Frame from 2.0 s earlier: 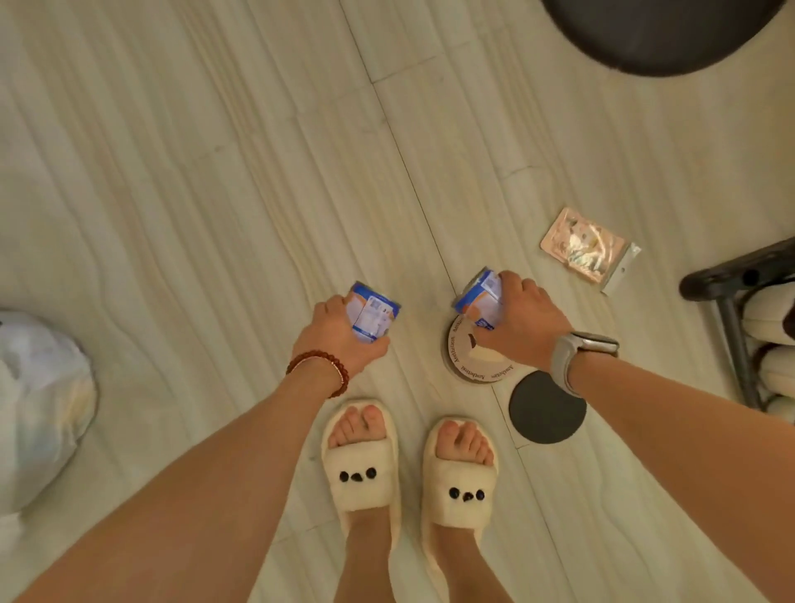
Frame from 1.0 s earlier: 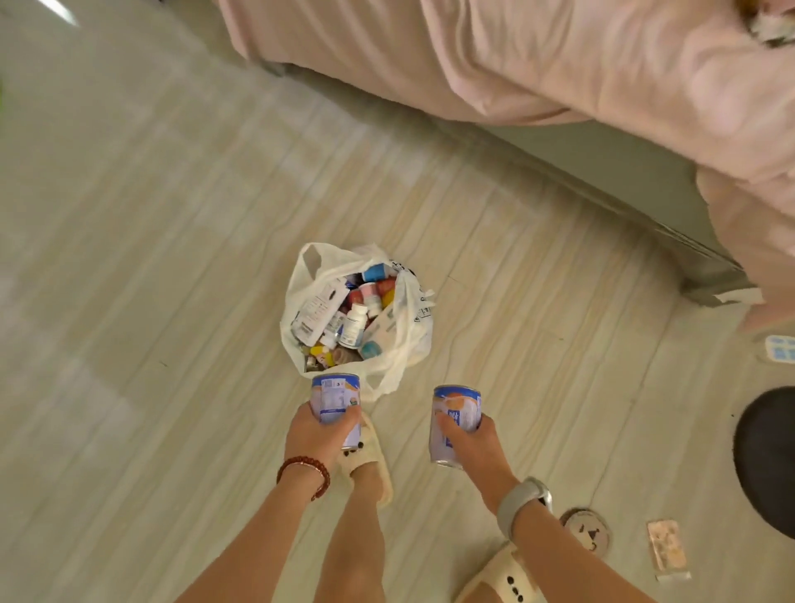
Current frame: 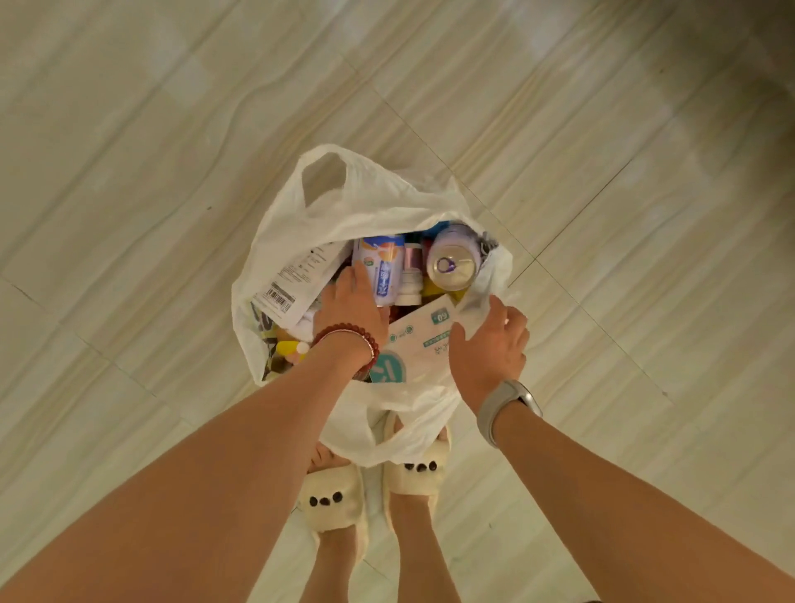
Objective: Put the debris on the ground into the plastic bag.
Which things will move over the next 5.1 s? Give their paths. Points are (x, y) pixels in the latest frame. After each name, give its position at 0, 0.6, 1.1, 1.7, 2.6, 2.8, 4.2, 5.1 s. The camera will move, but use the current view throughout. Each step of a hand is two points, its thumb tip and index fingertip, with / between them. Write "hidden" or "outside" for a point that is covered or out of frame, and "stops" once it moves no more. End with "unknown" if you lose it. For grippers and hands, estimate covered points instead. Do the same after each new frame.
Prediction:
stack of patterned round coasters: outside outside outside outside outside outside outside (321, 338)
black round coaster: outside outside outside outside outside outside outside (411, 308)
left hand: (385, 302)/(356, 255) (384, 330)/(370, 293) outside/(608, 514) outside outside/(613, 595) outside/(591, 601) outside (359, 373)/(330, 325)
right hand: (459, 320)/(496, 292) (506, 366)/(502, 348) outside outside outside outside outside (486, 358)/(474, 305)

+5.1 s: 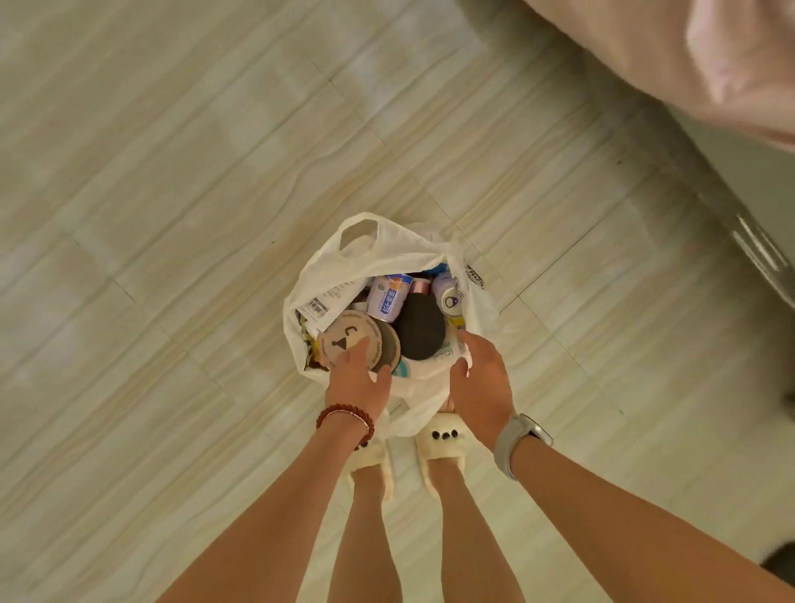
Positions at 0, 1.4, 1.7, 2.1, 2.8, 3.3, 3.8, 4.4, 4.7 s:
small pink packet: outside outside outside outside outside outside (454, 471) (407, 312) (407, 312)
white plastic bag: (388, 323) (388, 323) (388, 323) (388, 323) (388, 323) (388, 323) (388, 323) (390, 324) (405, 324)
left hand: (384, 363)/(365, 332) outside outside/(644, 590) (584, 595)/(624, 572) outside outside outside/(229, 580) (332, 384)/(309, 387) (348, 370)/(327, 390)
right hand: (463, 357)/(459, 325) outside outside outside outside outside (498, 519)/(495, 506) (422, 281)/(425, 267) (352, 248)/(339, 206)

